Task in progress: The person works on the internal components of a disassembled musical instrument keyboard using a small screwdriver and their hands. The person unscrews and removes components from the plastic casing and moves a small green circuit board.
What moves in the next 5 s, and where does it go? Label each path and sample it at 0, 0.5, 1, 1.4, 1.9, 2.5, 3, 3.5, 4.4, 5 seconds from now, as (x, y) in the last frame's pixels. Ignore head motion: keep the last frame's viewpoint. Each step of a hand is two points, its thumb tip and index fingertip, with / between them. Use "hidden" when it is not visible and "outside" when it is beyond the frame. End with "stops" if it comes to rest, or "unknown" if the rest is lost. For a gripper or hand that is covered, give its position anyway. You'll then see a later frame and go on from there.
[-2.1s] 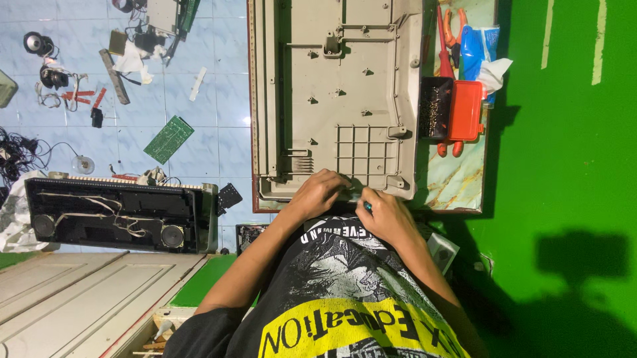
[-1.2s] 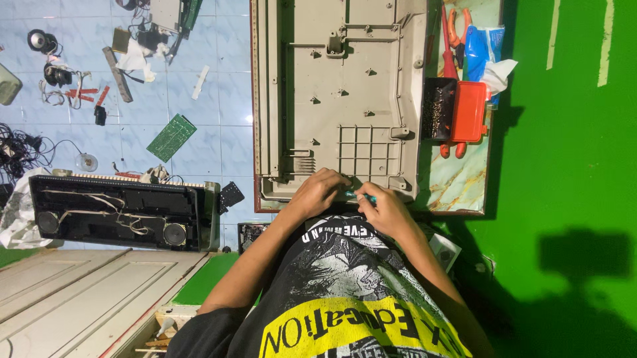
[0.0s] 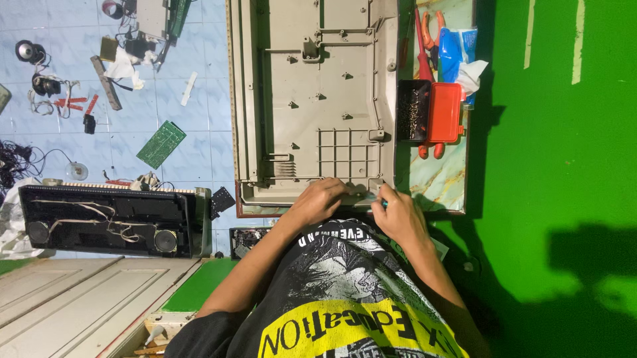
teal toothbrush: (379, 202) (377, 202) (377, 205) (378, 200) (380, 200) (374, 194) (372, 197) (376, 189) (369, 190) (372, 195)
left hand: (339, 202)/(349, 191) (341, 202)/(352, 191) (344, 204)/(355, 193) (344, 204)/(356, 191) (347, 206)/(358, 192) (349, 200)/(359, 187) (352, 195)/(356, 186) stops
right hand: (379, 201)/(382, 200) (376, 203)/(377, 202) (376, 207)/(377, 207) (377, 203)/(377, 205) (379, 200)/(380, 200) (372, 195)/(378, 191) (375, 202)/(372, 196) (373, 193)/(374, 191) (364, 193)/(364, 191) (370, 200)/(370, 198)

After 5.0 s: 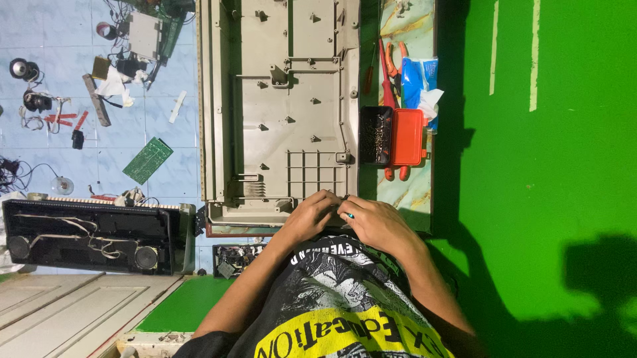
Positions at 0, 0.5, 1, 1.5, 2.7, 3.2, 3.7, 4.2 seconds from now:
teal toothbrush: (349, 215) (355, 207) (360, 201) (354, 211) (349, 218) (348, 222) (353, 223) (344, 202)
left hand: (332, 214)/(338, 203) (327, 215)/(336, 202) (330, 210)/(337, 198) (335, 209)/(343, 198) (333, 216)/(342, 202) (333, 215)/(337, 201) (334, 213)/(342, 202) (329, 198)/(332, 188)
right hand: (347, 219)/(347, 218) (357, 210)/(356, 206) (354, 201)/(364, 202) (348, 211)/(355, 210) (345, 217)/(351, 216) (344, 222)/(350, 220) (349, 221)/(355, 219) (340, 200)/(345, 199)

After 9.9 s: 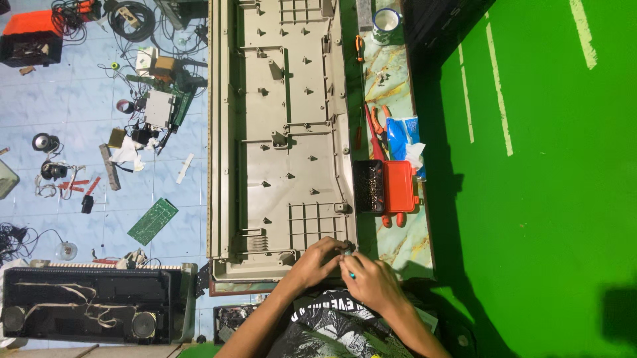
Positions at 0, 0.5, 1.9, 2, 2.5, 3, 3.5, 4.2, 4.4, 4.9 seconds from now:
teal toothbrush: (349, 267) (356, 263) (337, 283) (339, 278) (340, 263) (348, 249) (356, 247) (361, 254) (367, 252) (373, 239)
left hand: (341, 258)/(345, 246) (341, 258)/(344, 246) (339, 252)/(345, 245) (336, 249)/(344, 241) (334, 236)/(338, 228) (333, 237)/(332, 230) (332, 247)/(332, 236) (333, 247)/(335, 240) (336, 250)/(338, 243) (339, 254)/(340, 245)
right hand: (344, 266)/(348, 266) (348, 258)/(350, 263) (327, 291)/(339, 290) (329, 285)/(338, 285) (335, 283)/(337, 273) (357, 260)/(354, 245) (363, 252)/(366, 249) (348, 255)/(354, 251) (359, 255)/(366, 251) (351, 251)/(364, 244)

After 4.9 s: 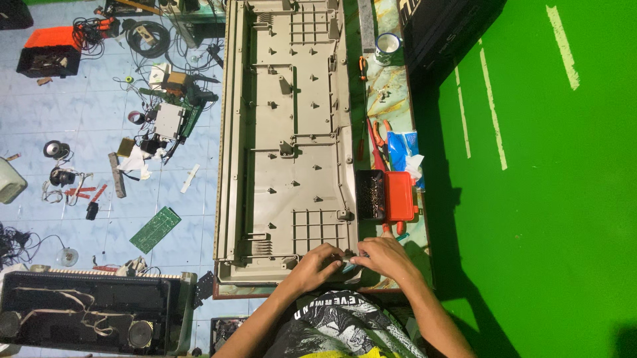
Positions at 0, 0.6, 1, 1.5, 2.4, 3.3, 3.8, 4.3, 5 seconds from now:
teal toothbrush: (373, 251) (375, 254) (378, 255) (377, 255) (360, 263) (361, 266) (357, 261) (350, 276) (357, 234)
left hand: (340, 265)/(341, 256) (341, 262)/(343, 255) (341, 262)/(341, 254) (340, 262)/(341, 253) (343, 267)/(346, 254) (343, 260)/(345, 249) (342, 254)/(344, 244) (336, 253)/(336, 245) (337, 234)/(336, 227)
right hand: (351, 262)/(364, 256) (348, 253)/(362, 257) (357, 250)/(370, 256) (359, 248)/(371, 254) (363, 272)/(364, 266) (368, 278)/(370, 284) (356, 266)/(362, 273) (352, 282)/(358, 289) (354, 239)/(357, 239)

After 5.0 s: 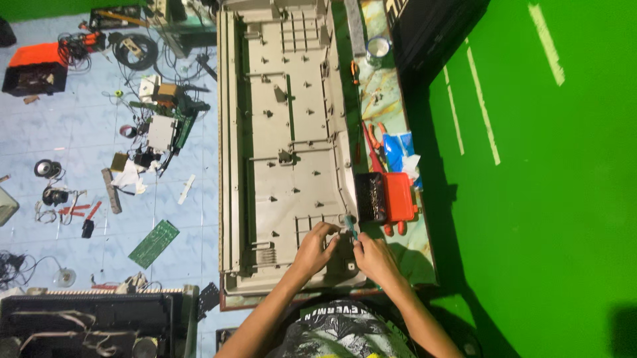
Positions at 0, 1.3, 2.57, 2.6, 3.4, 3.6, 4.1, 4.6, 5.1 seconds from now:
teal toothbrush: (357, 236) (357, 249) (348, 243) (347, 243) (360, 262) (361, 261) (361, 257) (358, 265) (359, 265)
left hand: (338, 237)/(337, 231) (338, 227)/(337, 220) (329, 227)/(333, 217) (328, 226)/(332, 216) (337, 231)/(338, 223) (340, 234)/(341, 225) stops
right hand: (355, 241)/(358, 241) (354, 249)/(355, 251) (345, 247)/(350, 247) (345, 246)/(350, 247) (353, 257)/(358, 263) (355, 260)/(359, 266) (355, 251)/(361, 258) (352, 263)/(360, 272) (349, 263)/(357, 273)

